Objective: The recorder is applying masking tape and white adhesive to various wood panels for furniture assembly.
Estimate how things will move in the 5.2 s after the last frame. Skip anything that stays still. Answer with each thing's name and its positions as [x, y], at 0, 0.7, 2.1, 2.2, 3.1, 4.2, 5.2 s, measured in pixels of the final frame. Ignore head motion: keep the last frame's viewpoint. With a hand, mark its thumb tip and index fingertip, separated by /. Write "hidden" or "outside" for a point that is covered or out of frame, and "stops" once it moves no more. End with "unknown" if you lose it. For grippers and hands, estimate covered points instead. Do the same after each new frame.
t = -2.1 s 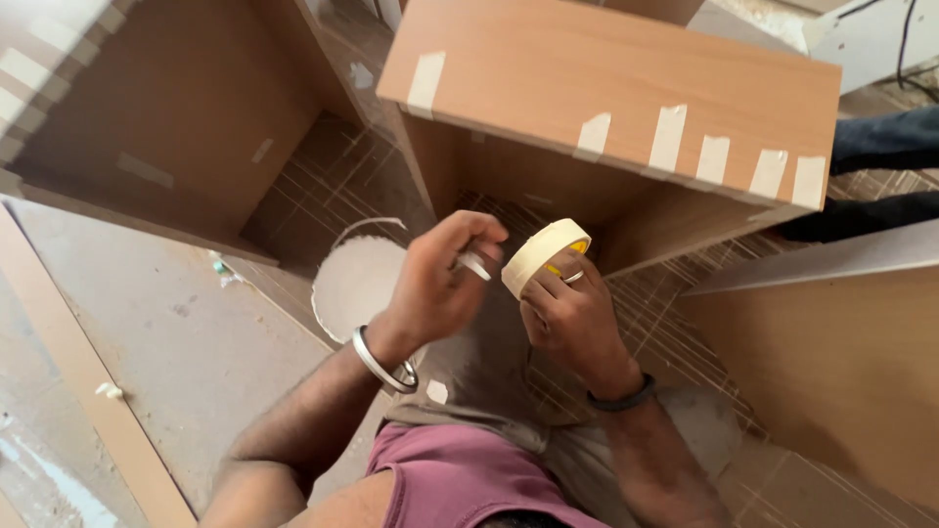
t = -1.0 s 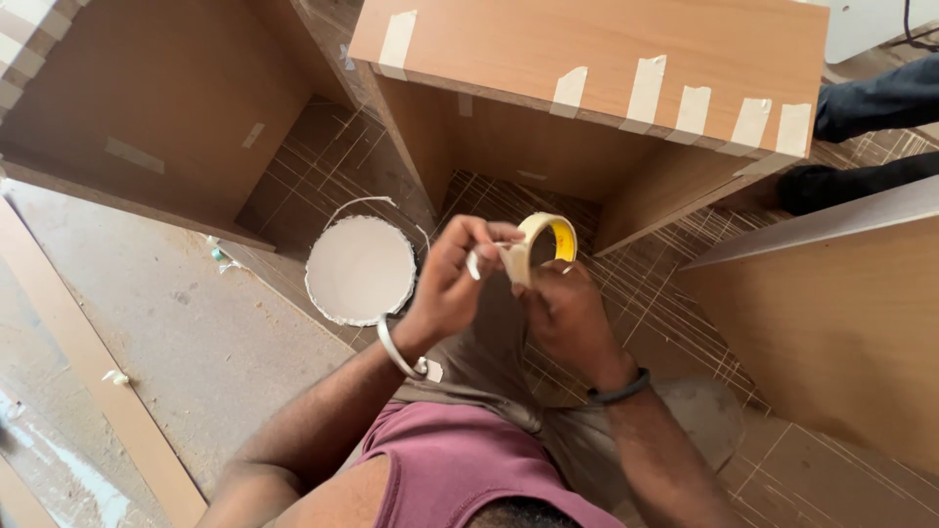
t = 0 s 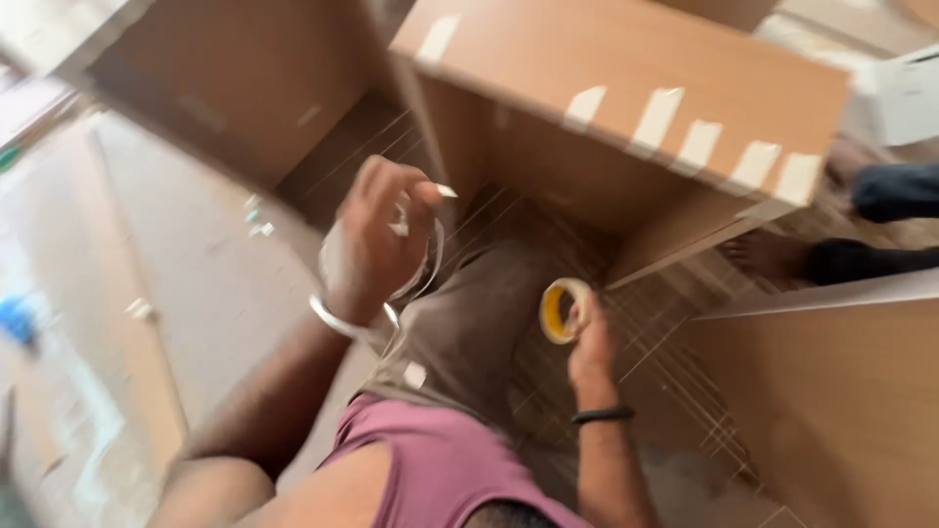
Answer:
masking tape roll: [565, 311] [490, 255] [411, 240] [423, 215] [436, 189] [443, 202] [476, 179]
crumpled scrap of masking tape: [401, 219] hidden [257, 412] stops
left hand: [433, 190]/[423, 193] [226, 463]/[216, 459] [436, 146]/[426, 126] [456, 99]/[456, 85] [441, 157]/[462, 79] [475, 102]/[487, 72] [494, 129]/[519, 80]
right hand: [594, 297]/[580, 304] [478, 279]/[474, 261] [415, 227]/[403, 242] [433, 195]/[415, 213] [416, 197]/[417, 195] [462, 188]/[453, 196] [487, 152]/[471, 168]

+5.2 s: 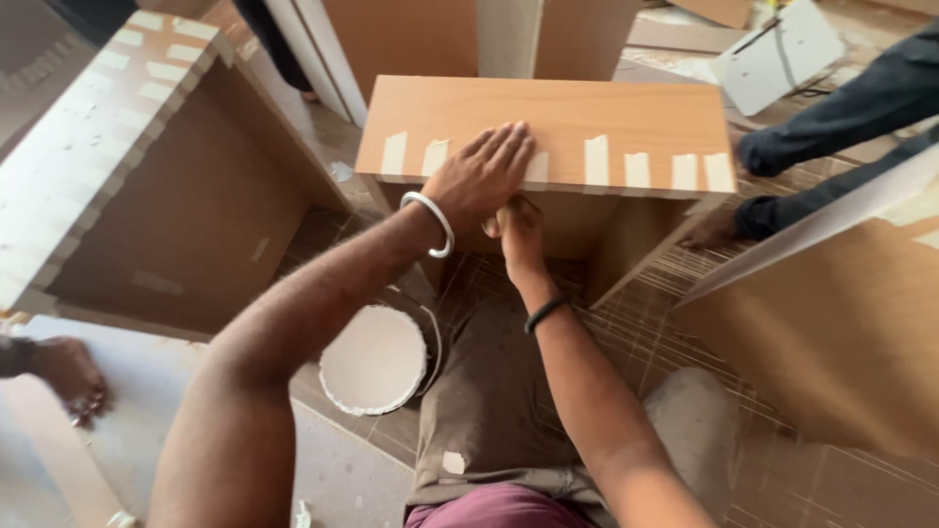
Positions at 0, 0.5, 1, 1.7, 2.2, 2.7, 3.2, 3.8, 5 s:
masking tape roll: [503, 220] [574, 306] [737, 87] [660, 116] [746, 212] [803, 230] [861, 256] [836, 291] [728, 321]
small wooden drawer box with tape strips: [546, 169] [546, 169] [567, 153] [644, 113] [710, 154] [767, 159] [818, 157] [798, 163] [734, 177]
left hand: [514, 175]/[528, 132] [484, 184]/[519, 148] [501, 190]/[490, 178] [544, 174]/[537, 178] [613, 181]/[608, 187] [683, 170]/[673, 185] [741, 144]/[744, 166] [743, 128]/[726, 171] [748, 166]/[713, 197]
right hand: [507, 196]/[497, 212] [626, 303]/[591, 287] [768, 64]/[743, 66] [680, 128]/[651, 137] [752, 230]/[727, 229] [808, 252]/[783, 251] [860, 273]/[844, 276] [846, 284]/[813, 282] [738, 289]/[741, 303]

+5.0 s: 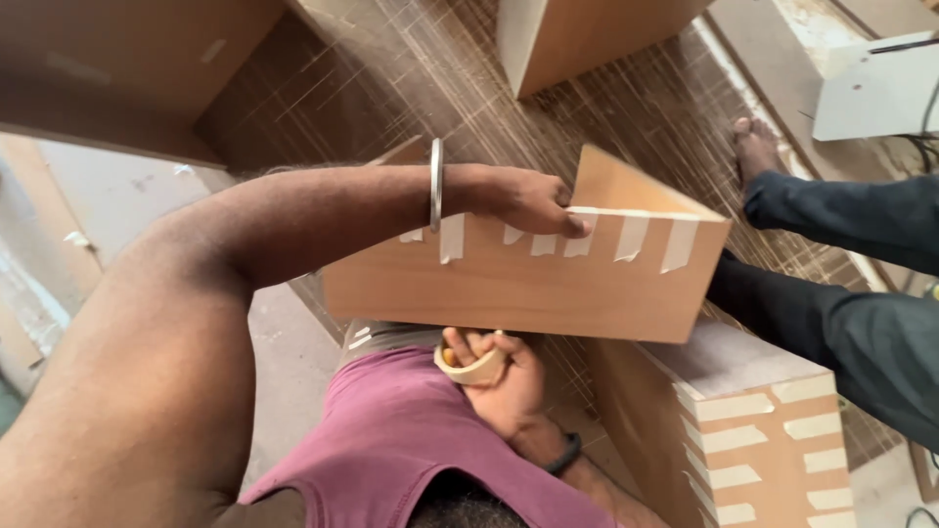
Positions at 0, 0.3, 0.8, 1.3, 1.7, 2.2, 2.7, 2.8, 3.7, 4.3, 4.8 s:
masking tape roll: [469, 361] [471, 331] [577, 285] [784, 221] [770, 262] [741, 235] [393, 362] [374, 367] [328, 284] [332, 331] [363, 282]
small wooden drawer box with tape strips: [521, 264] [527, 232] [573, 203] [619, 197] [570, 278] [540, 304] [518, 343] stops
left hand: [587, 231]/[564, 225] [588, 197]/[564, 195] [674, 125]/[631, 104] [585, 57]/outside [361, 167]/[321, 81] [351, 226]/[264, 158] [378, 397]/[372, 359] [357, 387]/[349, 364] [341, 256]/[317, 165] [329, 326]/[307, 240] [330, 175]/[305, 142]
right hand: [503, 335]/[496, 349] [496, 307]/[487, 317] [570, 284]/[566, 276] [829, 208]/[828, 183] [762, 234]/[776, 215] [735, 220]/[744, 201] [388, 386]/[384, 369] [366, 395]/[361, 376] [341, 243]/[327, 259] [312, 357]/[310, 322] [361, 253]/[357, 266]

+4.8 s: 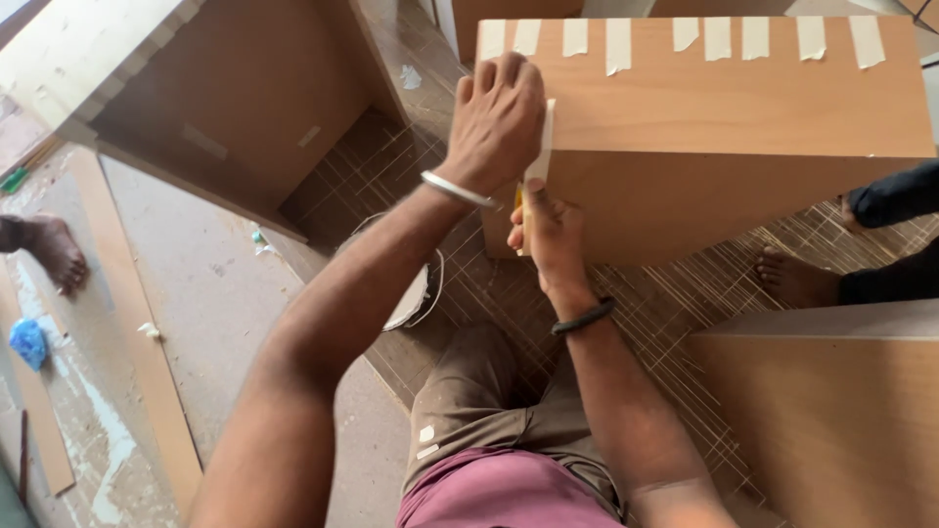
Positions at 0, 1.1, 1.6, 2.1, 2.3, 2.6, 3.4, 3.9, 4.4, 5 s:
masking tape roll: [525, 214] [577, 215] [575, 204] [540, 244] [598, 208] [616, 169] [591, 217] [668, 151] [631, 191] [710, 168]
left hand: [538, 93]/[530, 68] [568, 194]/[567, 177] [605, 122]/[622, 59] [597, 158]/[628, 66] [603, 189]/[622, 112] [640, 83]/[634, 73] [641, 137]/[687, 40] [672, 105]/[670, 96] [672, 148]/[707, 43] [687, 158]/[693, 123]
right hand: [532, 179]/[517, 207] [568, 228]/[559, 218] [589, 167]/[567, 188] [563, 198]/[561, 214] [585, 210]/[572, 202] [620, 160]/[596, 175] [612, 178]/[604, 183] [673, 164]/[652, 167] [663, 140]/[640, 165] [703, 172]/[684, 161]

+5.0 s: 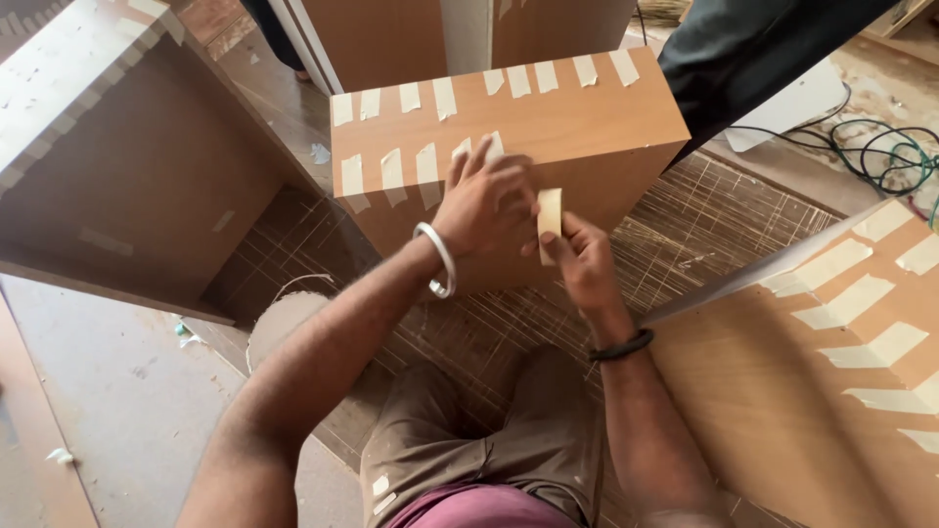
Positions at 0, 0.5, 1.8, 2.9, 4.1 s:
masking tape roll: [549, 224] [533, 224] [539, 213] [509, 293] [671, 156]
small wooden drawer box with tape strips: [506, 164] [506, 164] [506, 164] [506, 164] [511, 100]
left hand: [530, 218]/[528, 188] [525, 158]/[523, 146] [533, 199]/[528, 188] [559, 189]/[566, 104] [601, 68]/[576, 59]
right hand: [542, 229]/[529, 221] [531, 230]/[514, 238] [536, 225]/[523, 229] [530, 250]/[526, 256] [621, 150]/[659, 138]

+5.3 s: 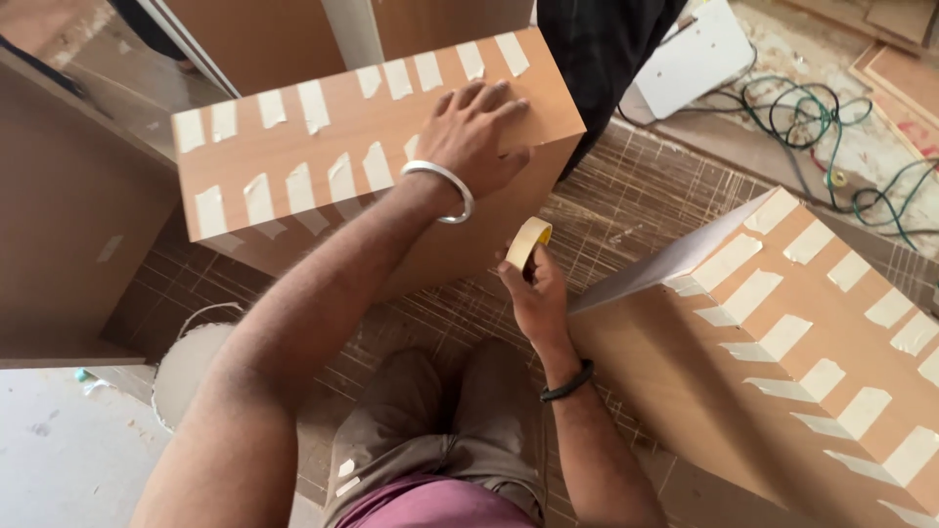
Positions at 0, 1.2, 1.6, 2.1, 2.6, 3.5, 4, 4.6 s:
masking tape roll: [527, 248] [542, 211] [544, 203] [534, 171] [546, 146] [515, 203] [540, 218] [550, 178]
left hand: [524, 155]/[517, 101] [576, 126]/[573, 83] [574, 143]/[567, 71] [547, 173]/[544, 133] [539, 103]/[536, 103] [539, 150]/[532, 76] [560, 194]/[552, 149] [552, 129]/[549, 131]
right hand: [502, 263]/[508, 240] [557, 161]/[549, 196] [559, 161]/[554, 177] [534, 177]/[521, 185] [558, 153]/[537, 159] [534, 153]/[529, 168] [537, 208]/[529, 201] [545, 180]/[529, 168]

